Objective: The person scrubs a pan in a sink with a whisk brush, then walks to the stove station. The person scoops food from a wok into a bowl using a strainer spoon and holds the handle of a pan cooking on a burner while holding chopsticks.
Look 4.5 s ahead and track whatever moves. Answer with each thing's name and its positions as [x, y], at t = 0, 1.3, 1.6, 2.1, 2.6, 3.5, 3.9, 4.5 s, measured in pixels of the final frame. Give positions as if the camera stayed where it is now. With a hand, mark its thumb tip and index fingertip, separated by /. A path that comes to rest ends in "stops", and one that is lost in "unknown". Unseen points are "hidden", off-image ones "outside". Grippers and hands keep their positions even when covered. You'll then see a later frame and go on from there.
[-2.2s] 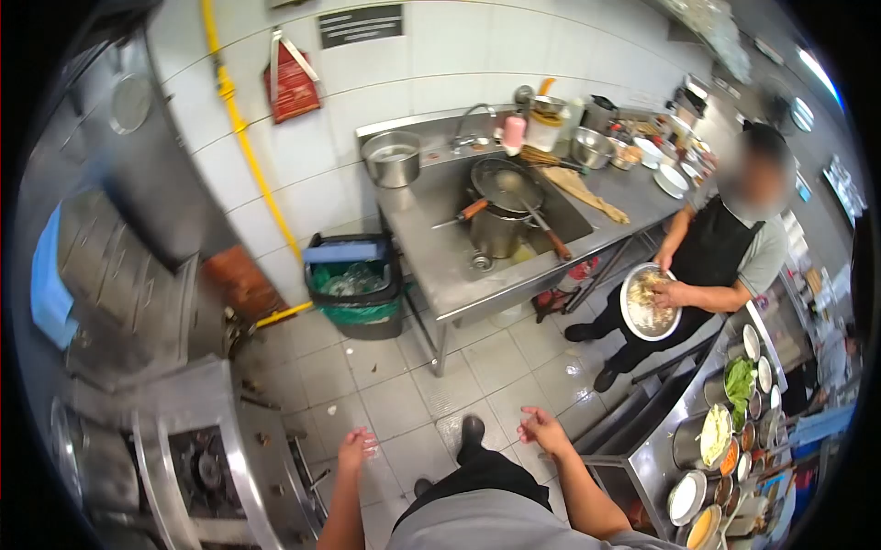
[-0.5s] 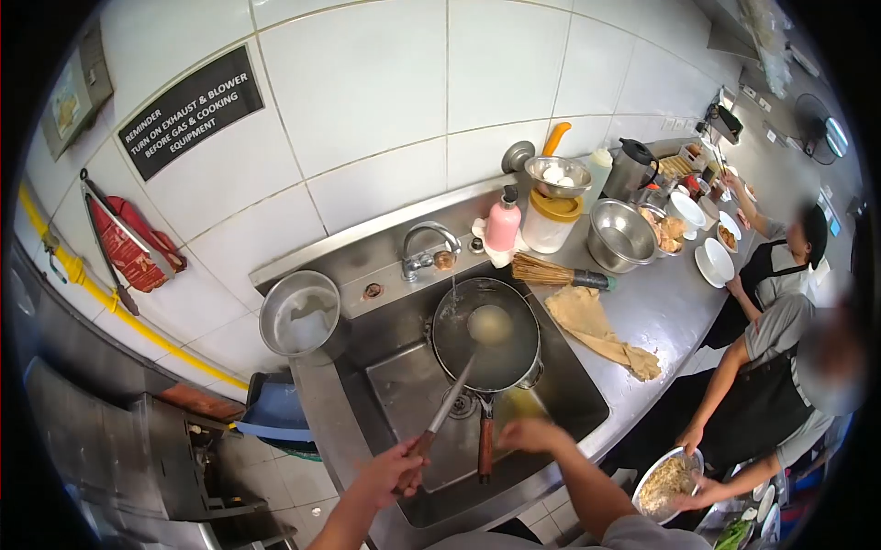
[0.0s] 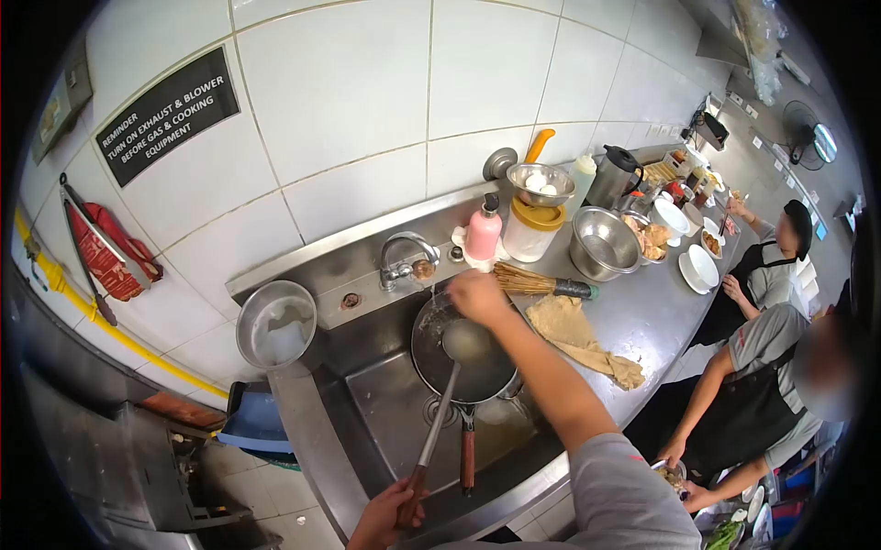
long metal ladle with wooden handle: [443, 404] [417, 424] [414, 443] [369, 425] [383, 404] [390, 406] [388, 421] [389, 452]
bamboo whisk brush: [544, 283] [477, 341] [475, 353] [490, 338] [491, 311] [434, 425] [445, 402] [452, 339]
left hand: [409, 488]/[418, 476] [403, 484]/[408, 468] [401, 498]/[401, 475] [327, 480]/[325, 459] [319, 464]/[320, 446] [364, 467]/[355, 447] [377, 481]/[374, 461] [372, 503]/[385, 487]
right hand: [459, 290]/[453, 282] [487, 372]/[497, 342] [485, 394]/[493, 360] [506, 393]/[528, 351] [515, 363]/[526, 323] [477, 473]/[472, 430] [479, 452]/[481, 410] [479, 377]/[485, 337]

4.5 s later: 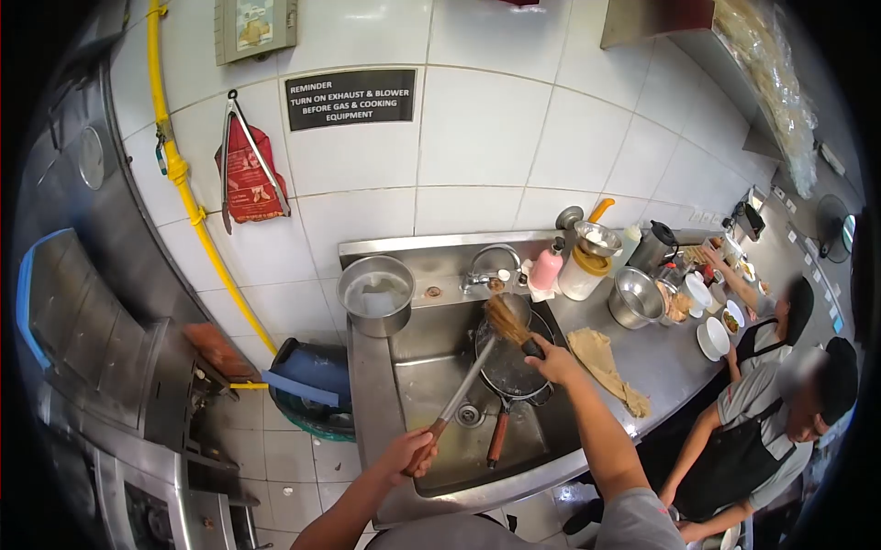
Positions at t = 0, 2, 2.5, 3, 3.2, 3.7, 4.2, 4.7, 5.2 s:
long metal ladle with wooden handle: [468, 379] hidden hidden [141, 472] [139, 465] [163, 474] stops
bamboo whisk brush: [515, 330] hidden hidden hidden [554, 406] [519, 379] [512, 331] [503, 328] [523, 379]

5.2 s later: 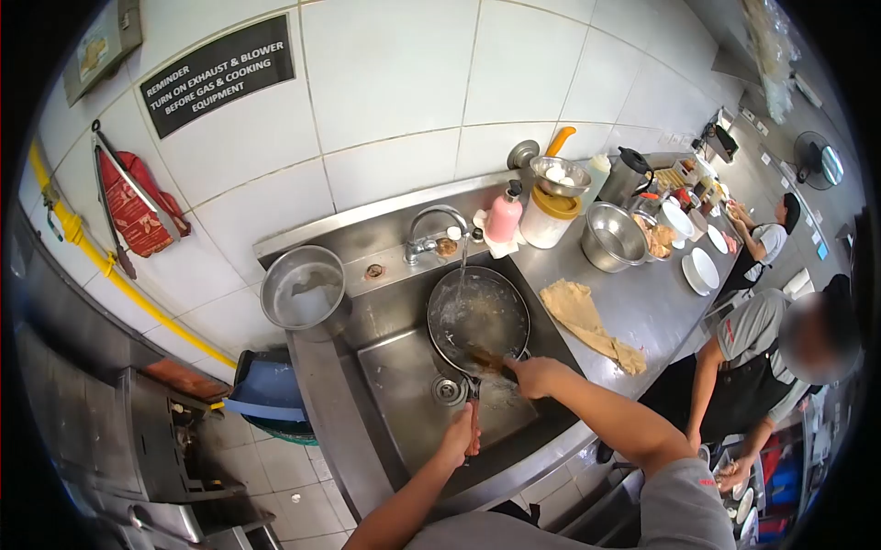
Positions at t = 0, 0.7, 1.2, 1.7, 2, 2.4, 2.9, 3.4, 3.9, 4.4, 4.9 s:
black frying pan with wooden handle: [478, 322] [478, 322] [439, 341] [455, 334] [479, 326] stops
bamboo whisk brush: [496, 364] [525, 371] [499, 383] [532, 363] [489, 367] [470, 342] [493, 318] [501, 332] [486, 337] [484, 368] [504, 374]
left hand: [468, 404]/[477, 417] [456, 419]/[453, 417] [383, 458]/[374, 441] [425, 450]/[420, 445] [456, 416]/[459, 428] [463, 406]/[470, 419] [471, 410]/[478, 421] [470, 408]/[477, 420] [464, 407]/[469, 418] [465, 408]/[471, 416] [447, 408]/[455, 416]
right hand: [520, 384]/[506, 355] [555, 392]/[534, 363] [530, 415]/[524, 380] [557, 406]/[561, 373] [518, 393]/[510, 358] [504, 368]/[485, 341] [512, 358]/[497, 331] [528, 361]/[517, 338] [515, 367]/[499, 341] [523, 383]/[498, 359] [541, 389]/[514, 364]

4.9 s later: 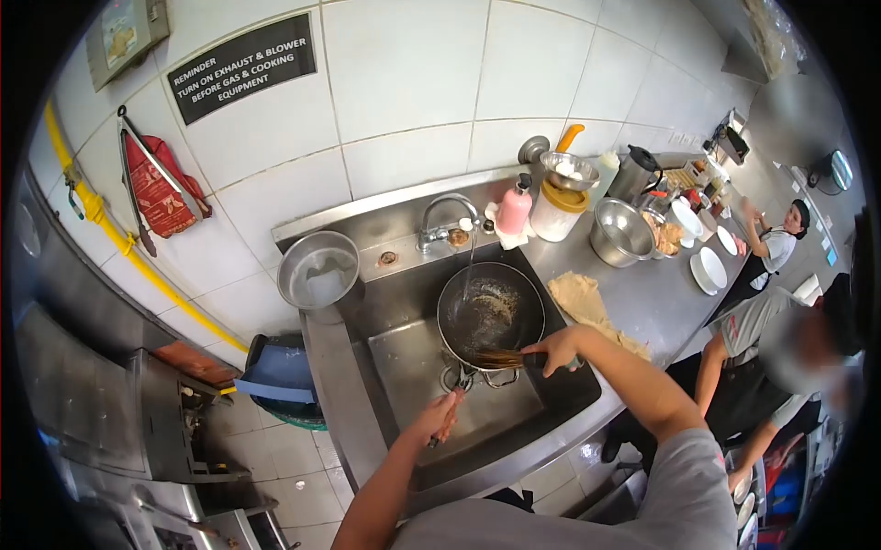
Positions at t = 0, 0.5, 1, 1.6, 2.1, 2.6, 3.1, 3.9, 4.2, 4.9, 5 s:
bamboo whisk brush: [509, 359] [479, 336] [481, 319] [503, 296] [519, 296] [518, 337] [505, 313] [498, 309] [478, 314] [494, 353] [519, 353]
left hand: [453, 391]/[461, 400] [455, 388]/[464, 397] [443, 383]/[453, 394] [460, 393]/[468, 405] [472, 393]/[479, 404] [465, 393]/[470, 406] [472, 392]/[474, 403] [463, 395]/[468, 405] stops
right hand: [545, 374]/[520, 349] [497, 353]/[492, 324] [495, 343]/[491, 320] [500, 300]/[501, 293] [521, 291]/[516, 294] [524, 354]/[531, 330] [524, 341]/[522, 310] [521, 336]/[516, 308] [498, 344]/[500, 312] [525, 371]/[508, 341] [546, 368]/[527, 342]

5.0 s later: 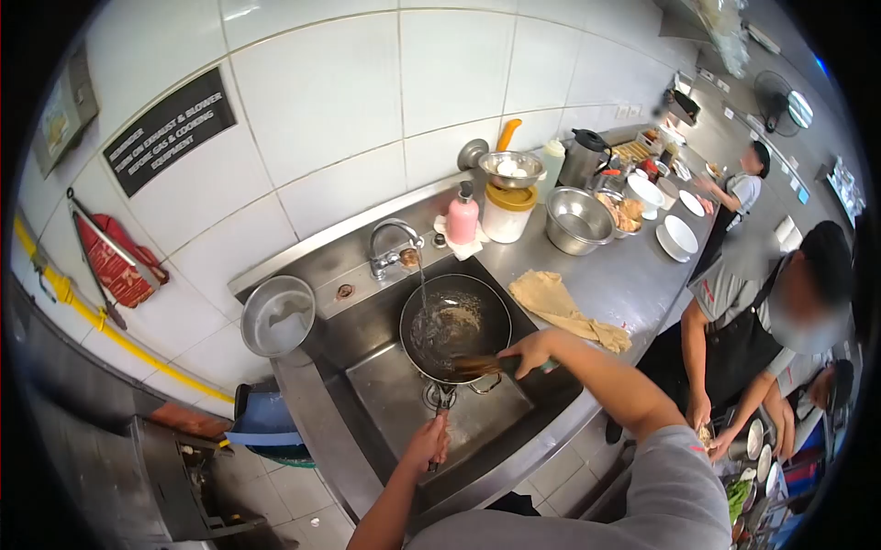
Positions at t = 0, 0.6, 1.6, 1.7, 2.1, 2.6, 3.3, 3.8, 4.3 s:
black frying pan with wooden handle: [456, 329] [457, 328] [425, 357] [423, 370] [430, 337] [449, 329] stops
bamboo whisk brush: [487, 364] [507, 327] [475, 395] [476, 426] [532, 375] [505, 328] [461, 368] [481, 320] [437, 331]
left hand: [439, 415]/[449, 423] [441, 414]/[450, 424] [369, 471]/[359, 451] [350, 479]/[341, 460] [403, 456]/[399, 450] [425, 414]/[432, 421] [429, 416]/[433, 416] [435, 411]/[445, 419] [439, 409]/[449, 419]
right hand: [517, 375]/[494, 351] [517, 340]/[514, 320] [516, 418]/[506, 388] [519, 442]/[506, 413] [555, 409]/[558, 382] [528, 352]/[523, 328] [487, 369]/[477, 351] [512, 339]/[502, 315] [469, 355]/[462, 326]

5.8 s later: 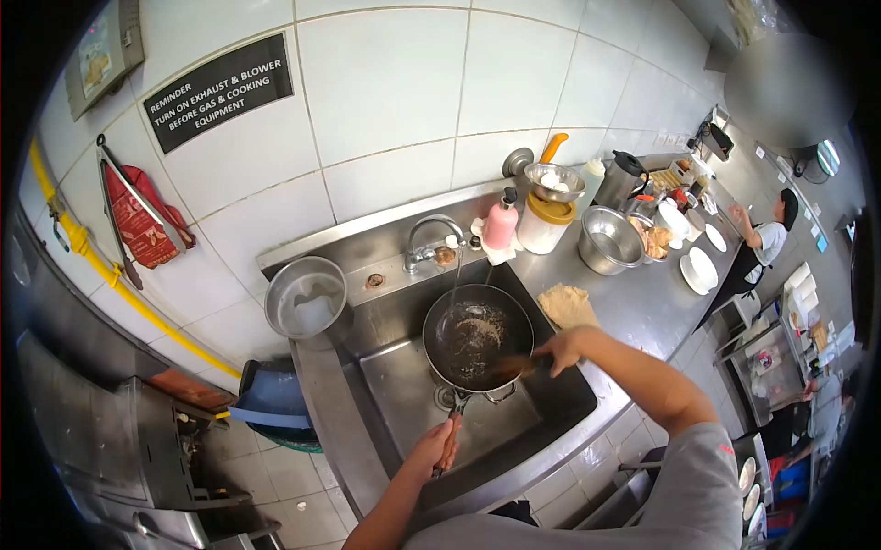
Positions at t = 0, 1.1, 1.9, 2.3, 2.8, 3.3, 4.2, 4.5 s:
bamboo whisk brush: [523, 363] [465, 361] [499, 347] [486, 323] [488, 338] [515, 326] [571, 366] [570, 368]
left hand: [449, 419]/[460, 428] [445, 418]/[455, 427] [447, 417]/[457, 425] [450, 417]/[459, 425] [447, 417]/[456, 425] [443, 439]/[440, 444] [431, 463]/[422, 447] [458, 449]/[455, 437]
right hand: [550, 372]/[530, 352] [500, 380]/[490, 355] [525, 370]/[514, 354] [518, 351]/[503, 331] [514, 362]/[501, 344] [544, 366]/[537, 334] [588, 415]/[594, 381] [588, 412]/[594, 379]

